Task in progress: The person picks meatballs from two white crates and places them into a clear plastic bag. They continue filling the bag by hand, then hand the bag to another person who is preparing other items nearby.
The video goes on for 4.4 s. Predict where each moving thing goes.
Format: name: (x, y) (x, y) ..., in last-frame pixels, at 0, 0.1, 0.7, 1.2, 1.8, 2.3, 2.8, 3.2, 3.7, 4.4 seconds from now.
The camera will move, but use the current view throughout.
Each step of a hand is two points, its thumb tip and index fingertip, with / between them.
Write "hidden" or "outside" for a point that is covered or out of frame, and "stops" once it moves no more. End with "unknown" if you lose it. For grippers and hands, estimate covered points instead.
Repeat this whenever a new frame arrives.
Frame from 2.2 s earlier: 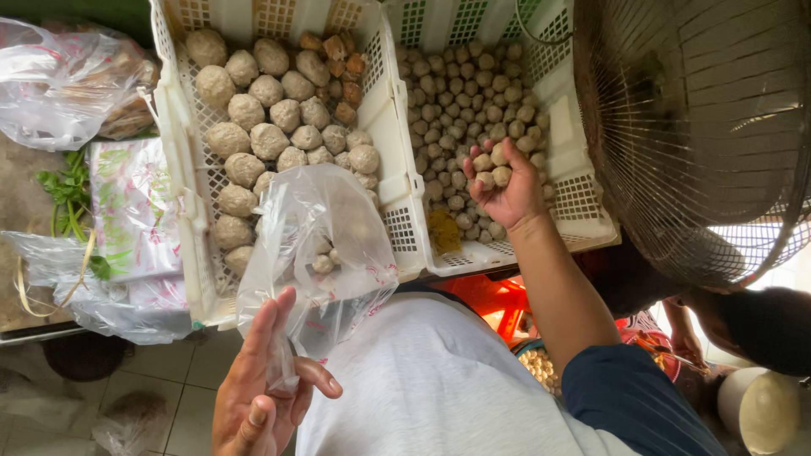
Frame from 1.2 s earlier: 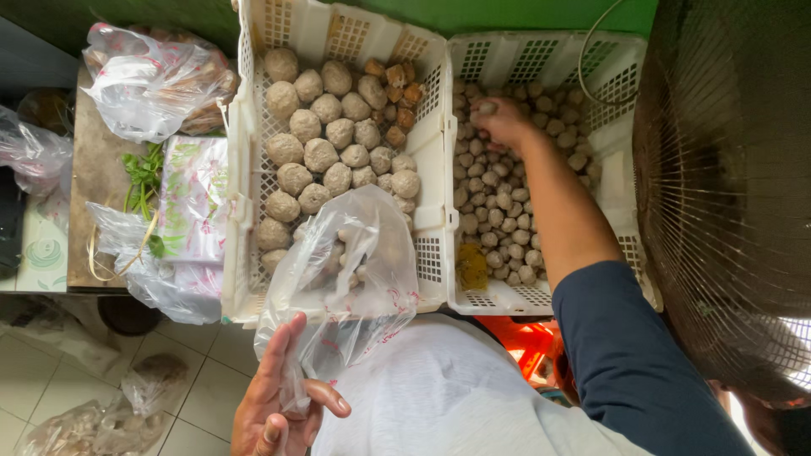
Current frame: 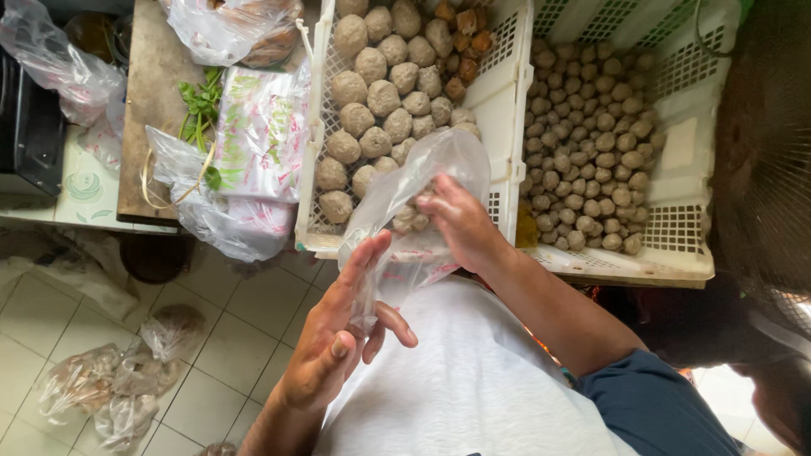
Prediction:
clear plastic bag: (408, 209) (414, 204) (430, 194) (438, 196) (435, 202) (425, 206) (423, 208) (421, 200) (409, 204) (416, 194)
handful of small meatballs: hidden hidden hidden (606, 157) (617, 148) (564, 122) (582, 135) (445, 255) hidden hidden
left hand: (341, 338)/(368, 237) (335, 334)/(362, 237) (329, 313)/(352, 236) (347, 314)/(362, 236) (343, 313)/(361, 234) (347, 323)/(362, 242) (361, 328)/(371, 241) (363, 337)/(387, 240) (323, 333)/(350, 243) (315, 309)/(335, 237)
right hand: (427, 195)/(420, 168) (466, 184)/(458, 161) (608, 128)/(644, 103) (610, 120)/(605, 118) (635, 123)/(630, 119) (561, 129)/(552, 113) (604, 120)/(581, 103) (472, 211)/(415, 222) (502, 222)/(485, 212) (532, 182)/(541, 144)

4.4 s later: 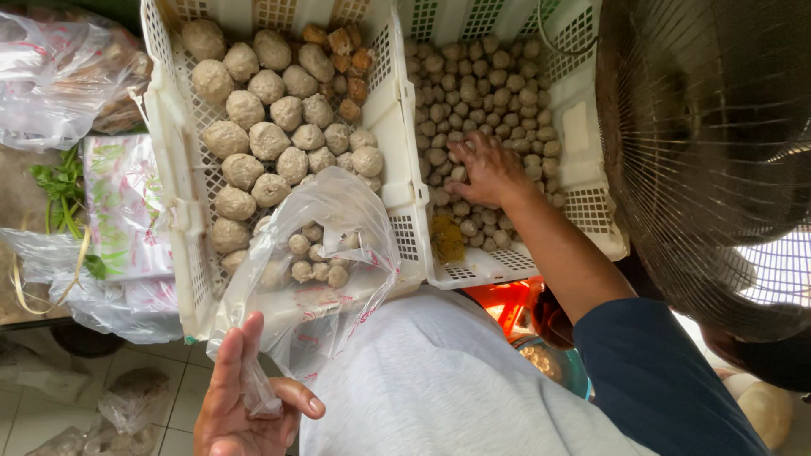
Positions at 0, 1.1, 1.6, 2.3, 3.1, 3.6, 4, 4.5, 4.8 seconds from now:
clear plastic bag: (312, 260) (311, 277) (312, 275) (316, 263) (313, 273) (313, 278) (322, 282) (321, 284) (313, 296)
handful of small meatballs: hidden (502, 162) (473, 138) (515, 104) (493, 116) (519, 131) (514, 182) (507, 173) (497, 187)
left hand: (208, 443)/(233, 331) outside/(249, 335) (221, 455)/(244, 336) (229, 441)/(251, 327) (228, 446)/(252, 333) (225, 445)/(256, 327) (231, 449)/(261, 327) outside/(260, 336) outside/(265, 341)
right hand: (454, 185)/(455, 144) (502, 124)/(501, 125) (477, 135)/(458, 109) (503, 114)/(499, 83) (487, 117)/(472, 99) (530, 102)/(509, 97) (536, 151)/(518, 150) (497, 175)/(489, 155) (495, 175)/(481, 166)

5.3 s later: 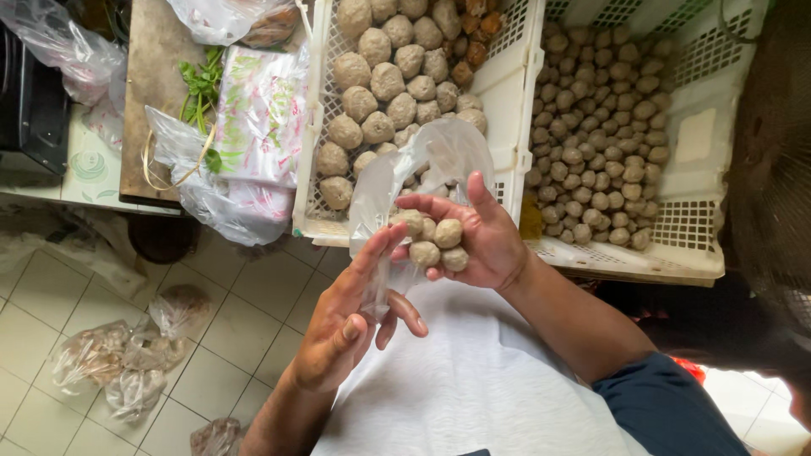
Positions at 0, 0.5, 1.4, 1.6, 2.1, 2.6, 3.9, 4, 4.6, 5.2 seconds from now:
clear plastic bag: (416, 184) (416, 191) (423, 181) (424, 185) (427, 191) (419, 186) (395, 220) (400, 208) (418, 200) (415, 205)
handful of small meatballs: hidden hidden (543, 98) (585, 102) (587, 113) (542, 77) hidden hidden hidden hidden
left hand: (353, 320)/(384, 226) (319, 311)/(352, 229) (326, 297)/(348, 226) (325, 297)/(350, 224) (334, 302)/(358, 229) (335, 310)/(353, 233) (287, 347)/(343, 242) (267, 342)/(325, 244) (288, 323)/(335, 236) (300, 333)/(342, 247)
right hand: (487, 171)/(405, 201) (517, 175)/(502, 169) (526, 112)/(537, 97) (588, 86)/(577, 80) (599, 86)/(592, 85) (525, 87)/(534, 55) (430, 187)/(429, 163) (473, 218)/(460, 207) (550, 189)/(539, 155) (628, 116)/(597, 119)

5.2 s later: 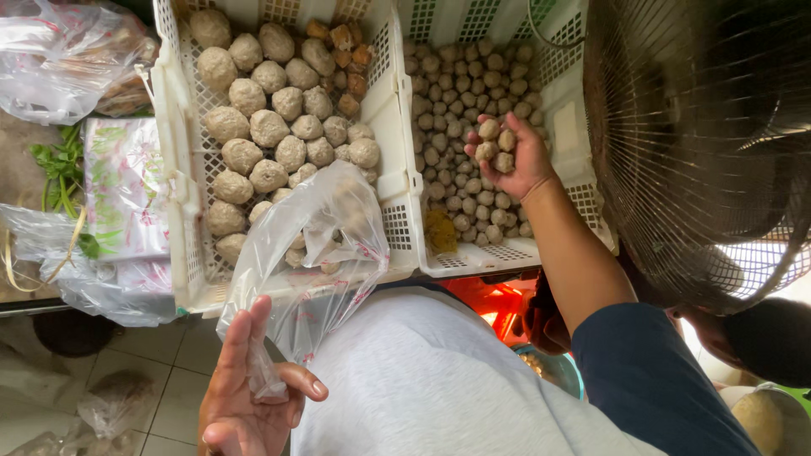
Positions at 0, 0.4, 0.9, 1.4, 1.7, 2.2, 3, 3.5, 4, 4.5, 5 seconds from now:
handful of small meatballs: (497, 144) (495, 177) (339, 306) hidden hidden hidden hidden hidden hidden hidden hidden
handful of small meatballs: hidden hidden hidden hidden hidden (506, 156) (503, 171) (461, 140) (463, 149) (307, 253) hidden
left hand: (196, 431)/(243, 314) (203, 437)/(250, 312) (229, 443)/(272, 308) (191, 433)/(241, 314) (194, 423)/(240, 309) (191, 426)/(239, 308) (201, 426)/(250, 309) (204, 429)/(249, 312) (205, 434)/(247, 311) (207, 442)/(255, 311) (196, 421)/(250, 307)
right hand: (507, 114)/(483, 121) (536, 150)/(488, 136) (336, 257)/(299, 274) (463, 188)/(457, 177) (491, 168)/(506, 130) (493, 148)/(494, 143) (499, 141)/(493, 136) (456, 142)/(443, 131) (445, 132)/(439, 128) (283, 271)/(280, 249) (495, 214)/(486, 174)

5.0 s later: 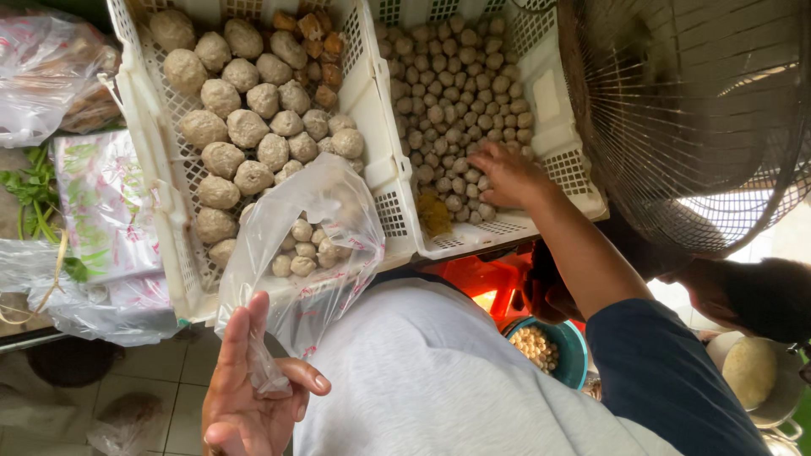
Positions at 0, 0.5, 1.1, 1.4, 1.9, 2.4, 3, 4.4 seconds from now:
clear plastic bag: (303, 247) (306, 250) (305, 245) (306, 247) (298, 252) (293, 261) (289, 271) (288, 264)
handful of small meatballs: hidden (476, 167) (499, 149) (483, 159) (462, 153) (441, 158) (426, 166) hidden
left hand: (195, 434)/(240, 314) (201, 430)/(244, 308) (200, 427)/(244, 307) (196, 428)/(244, 309) (204, 434)/(245, 309) (210, 437)/(248, 314) (221, 424)/(252, 306) (189, 440)/(229, 311)
right hand: (481, 194)/(468, 154) (480, 180)/(467, 153) (512, 125)/(495, 127) (472, 173)/(467, 158) (447, 166)/(444, 159) (427, 169)/(419, 146) (415, 176)/(406, 166) (445, 175)/(439, 170)

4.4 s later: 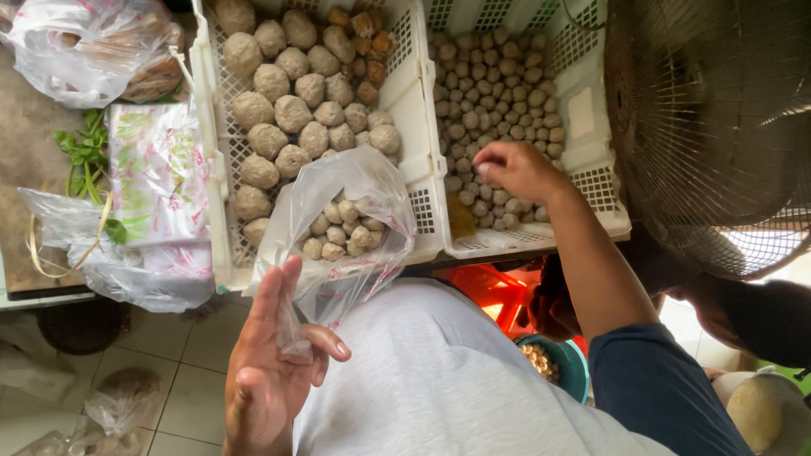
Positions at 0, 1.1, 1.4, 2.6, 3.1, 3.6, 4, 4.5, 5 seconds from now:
clear plastic bag: (337, 231) (330, 235) (287, 241) (368, 208) (363, 193) (375, 183) (371, 183) (366, 202) (345, 231)
small pouch of yellow oil: (460, 217) (460, 217) (460, 217) (460, 217) (466, 215) (484, 219) (482, 209) (456, 209) (429, 230)
left hand: (235, 378)/(274, 270) (290, 341)/(288, 263) (271, 364)/(289, 287) (310, 326)/(325, 263) (462, 243)/(459, 199) (473, 220)/(467, 206) (474, 217)/(476, 195) (426, 220)/(412, 186) (329, 290)/(306, 219)
right hand: (477, 176)/(471, 172) (366, 226)/(358, 204) (448, 216)/(446, 202) (480, 245)/(470, 239) (487, 215)/(485, 217) (495, 210)/(491, 208) (470, 223)/(466, 189) (468, 193)/(462, 201) (425, 213)/(420, 208)

